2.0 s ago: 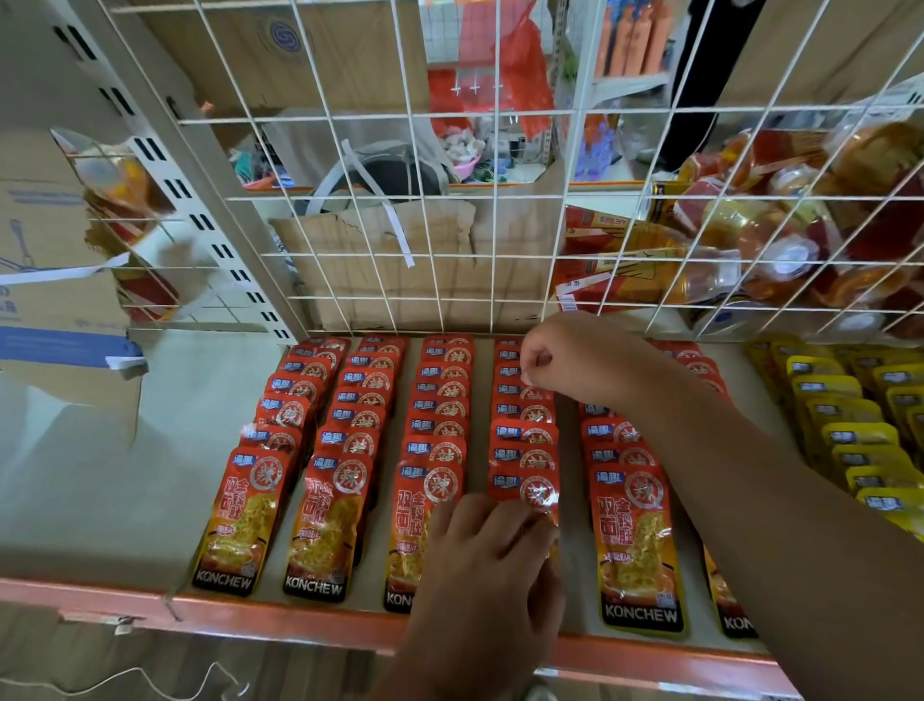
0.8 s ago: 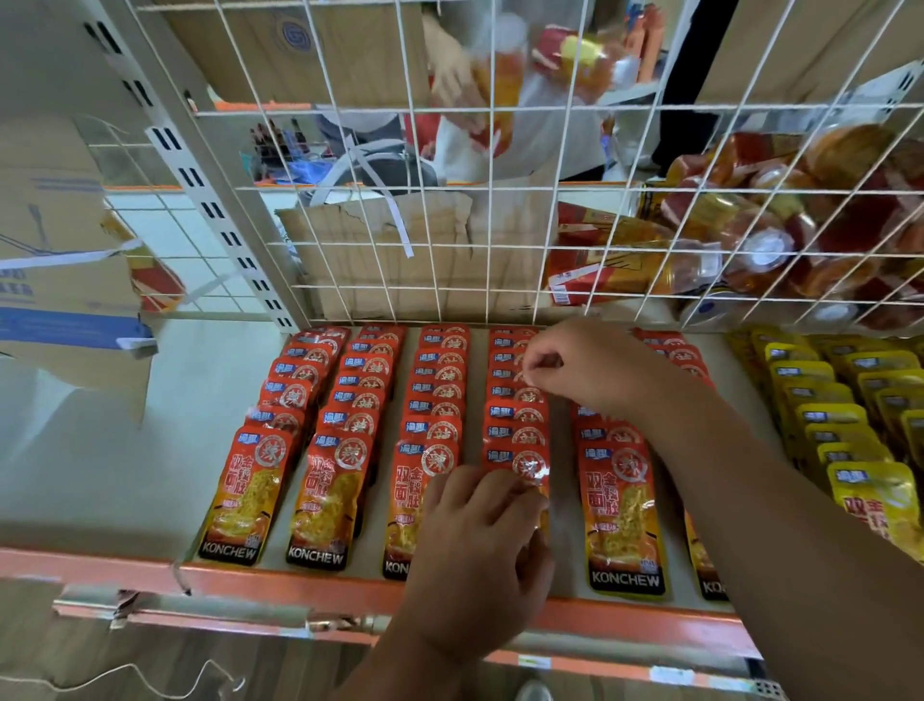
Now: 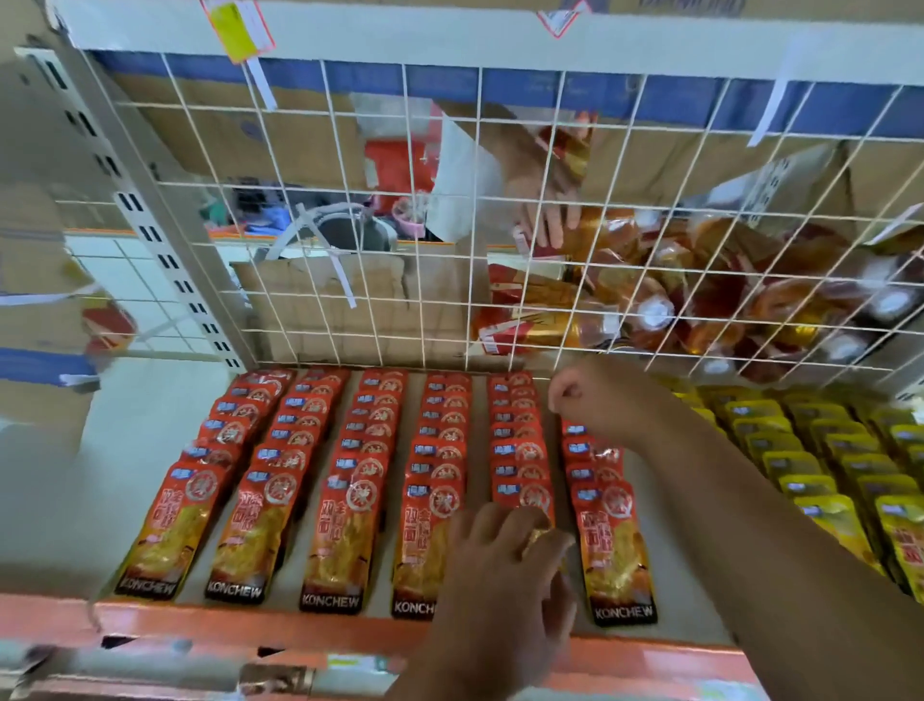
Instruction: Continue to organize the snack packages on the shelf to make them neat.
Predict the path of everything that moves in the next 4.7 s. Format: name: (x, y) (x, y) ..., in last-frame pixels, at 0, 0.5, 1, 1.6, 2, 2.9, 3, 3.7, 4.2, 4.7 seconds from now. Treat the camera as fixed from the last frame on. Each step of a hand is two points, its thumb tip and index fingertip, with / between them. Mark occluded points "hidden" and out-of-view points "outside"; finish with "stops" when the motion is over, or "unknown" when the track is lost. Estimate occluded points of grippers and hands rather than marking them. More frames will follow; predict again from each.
left hand: (564, 588)/(571, 543) (559, 573)/(555, 534) (564, 579)/(556, 545) (561, 573)/(553, 561) stops
right hand: (563, 398)/(561, 417) (514, 388)/(518, 394) (512, 387)/(517, 391) (511, 389)/(513, 385) (514, 386)/(511, 381) (498, 393)/(501, 380) (498, 393)/(504, 378) (498, 390)/(506, 379) (510, 391)/(514, 392) (520, 396)/(516, 383)

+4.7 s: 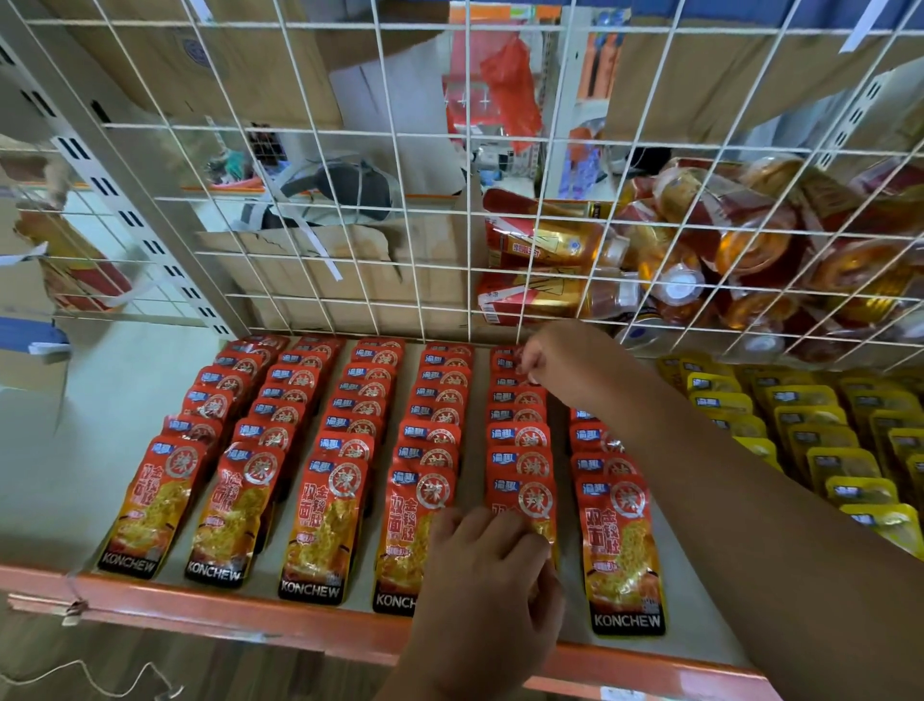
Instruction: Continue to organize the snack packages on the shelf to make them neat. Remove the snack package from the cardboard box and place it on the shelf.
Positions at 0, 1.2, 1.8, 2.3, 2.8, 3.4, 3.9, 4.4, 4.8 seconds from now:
right hand: (526, 372)/(525, 356) (544, 362)/(534, 351) (541, 362)/(531, 348) (537, 356)/(524, 343) (539, 358)/(518, 345) (532, 355)/(516, 349) (534, 369)/(519, 353) (538, 369)/(522, 357) (530, 367)/(517, 365)

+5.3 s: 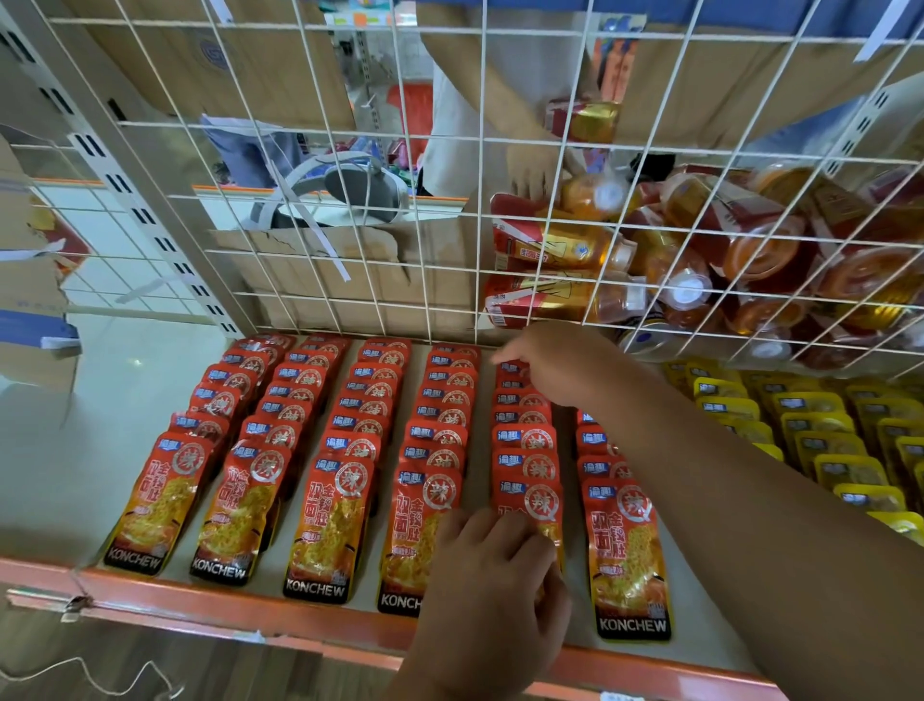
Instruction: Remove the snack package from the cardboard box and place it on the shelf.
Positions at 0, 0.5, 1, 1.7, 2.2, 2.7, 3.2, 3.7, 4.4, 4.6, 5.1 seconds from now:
left hand: (557, 574)/(547, 570) (559, 575)/(547, 568) (558, 574)/(546, 568) (559, 577)/(547, 570) (560, 576)/(546, 571) (561, 577)/(549, 570) (566, 582)/(563, 555) (562, 578)/(554, 563) stops
right hand: (541, 375)/(488, 347) (538, 362)/(494, 344) (541, 351)/(514, 341) (536, 379)/(522, 376) (542, 385)/(527, 384) (534, 386)/(526, 397) (543, 397)/(530, 405) (540, 399)/(535, 411) (546, 423)/(534, 436) (544, 423)/(535, 434) (533, 433)/(531, 444)

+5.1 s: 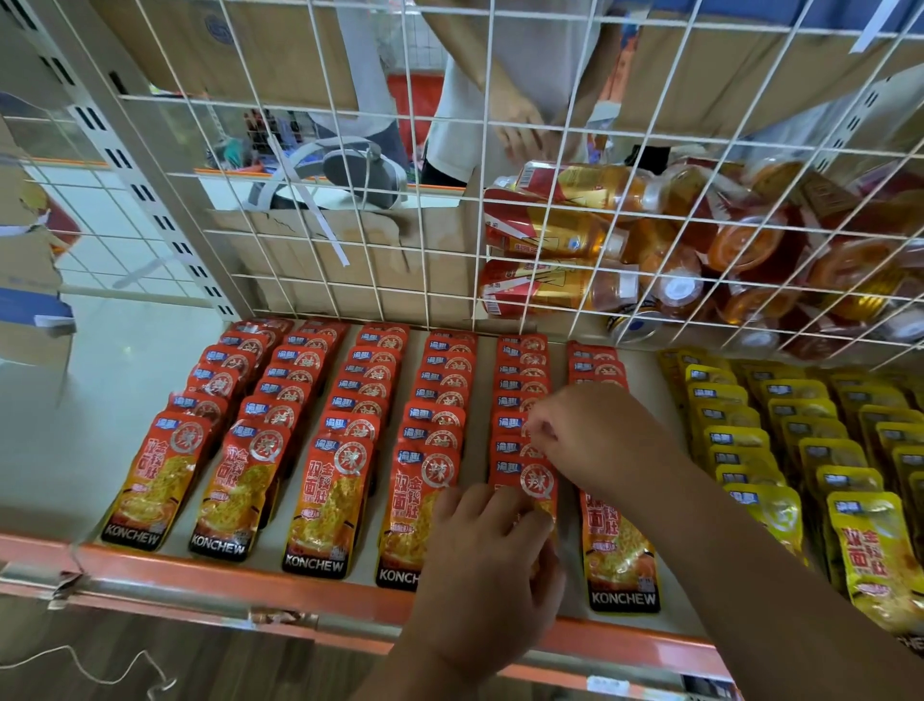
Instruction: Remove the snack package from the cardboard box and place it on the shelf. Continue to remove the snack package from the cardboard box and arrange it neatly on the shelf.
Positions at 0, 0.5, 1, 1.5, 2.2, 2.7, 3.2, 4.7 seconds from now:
row of red snack packets: (606, 513) (606, 513) (606, 513) (606, 513) (606, 513) (606, 513) (627, 451) (634, 452)
left hand: (559, 554)/(549, 539) (559, 554)/(550, 535) (557, 550)/(547, 553) (560, 555)/(550, 545) (561, 561)/(553, 529) (595, 566)/(593, 528) (660, 600)/(653, 543) (660, 598)/(656, 546)
right hand: (529, 415)/(527, 426) (538, 421)/(540, 442) (533, 445)/(530, 433) (526, 423)/(528, 431) (528, 421)/(529, 433) (627, 380)/(624, 386) (628, 362)/(612, 370) (621, 352)/(610, 352)

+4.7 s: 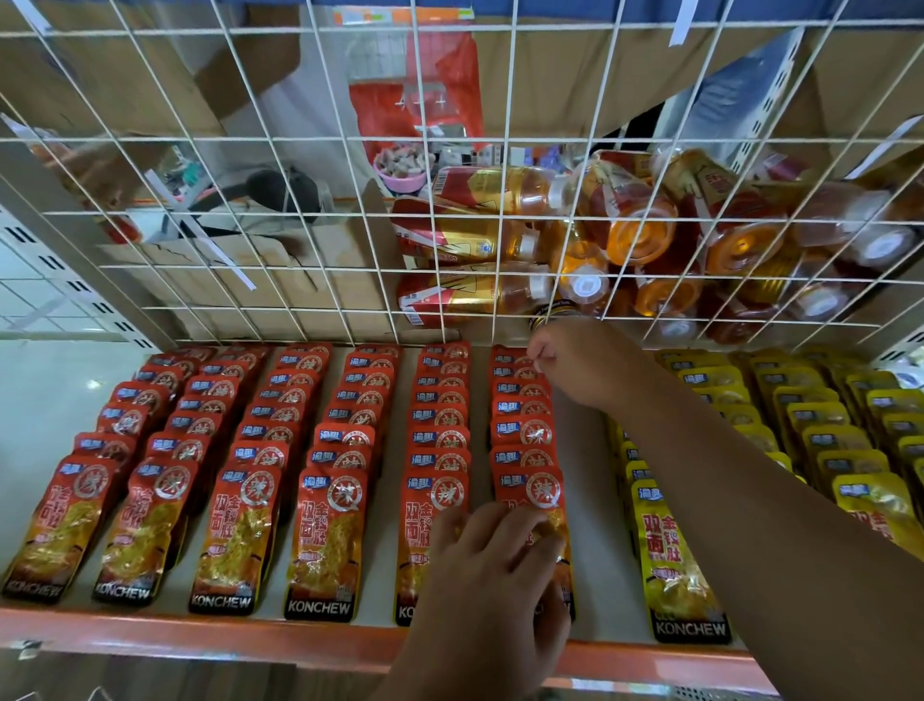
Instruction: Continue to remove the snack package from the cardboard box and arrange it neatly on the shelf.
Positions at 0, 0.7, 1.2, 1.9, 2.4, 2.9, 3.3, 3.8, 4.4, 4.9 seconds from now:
right hand: (536, 355)/(527, 355) (545, 350)/(530, 343) (543, 349)/(523, 343) (520, 352)/(497, 337) (522, 357)/(496, 344) (544, 342)/(518, 332) (526, 364)/(507, 359) (525, 379)/(510, 370) (522, 389)/(525, 398) (530, 413)/(538, 420)

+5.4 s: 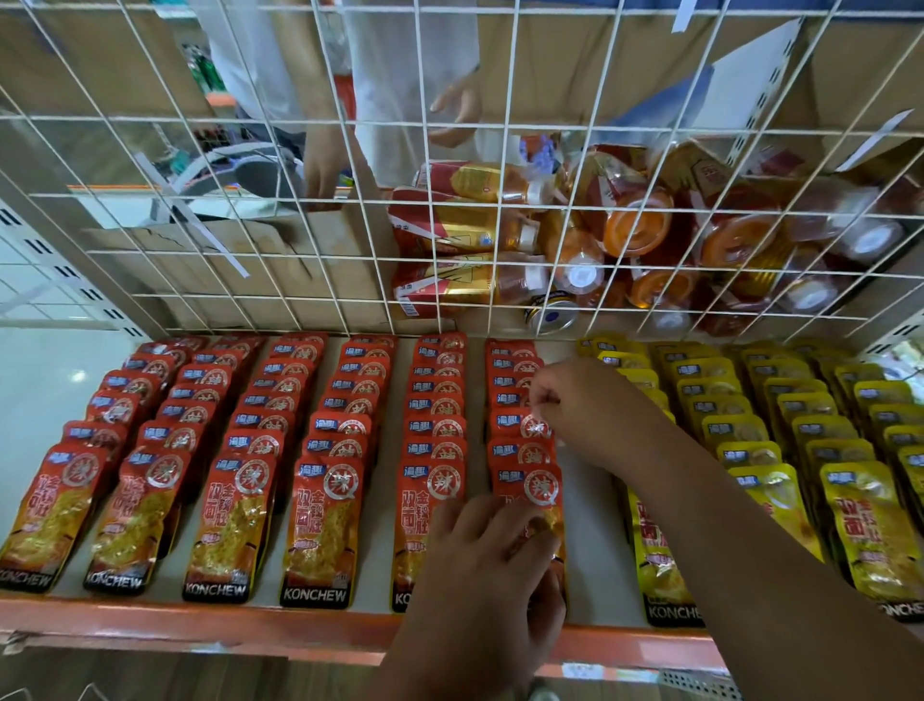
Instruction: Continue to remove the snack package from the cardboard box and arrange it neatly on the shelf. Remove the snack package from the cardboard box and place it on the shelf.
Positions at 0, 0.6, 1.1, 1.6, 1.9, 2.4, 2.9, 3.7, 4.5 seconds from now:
left hand: (558, 585)/(558, 547) (556, 585)/(556, 547) (555, 583)/(555, 546) (558, 583)/(562, 540) (562, 589)/(566, 539) (688, 604)/(704, 549) (730, 601)/(741, 551) (724, 585)/(703, 519) (724, 587)/(706, 530)
right hand: (544, 401)/(535, 415) (520, 436)/(518, 438) (522, 435)/(528, 443) (523, 438)/(523, 443) (527, 436)/(530, 442) (650, 408)/(642, 404) (732, 423)/(712, 407) (659, 353)/(630, 355) (638, 338)/(625, 343)

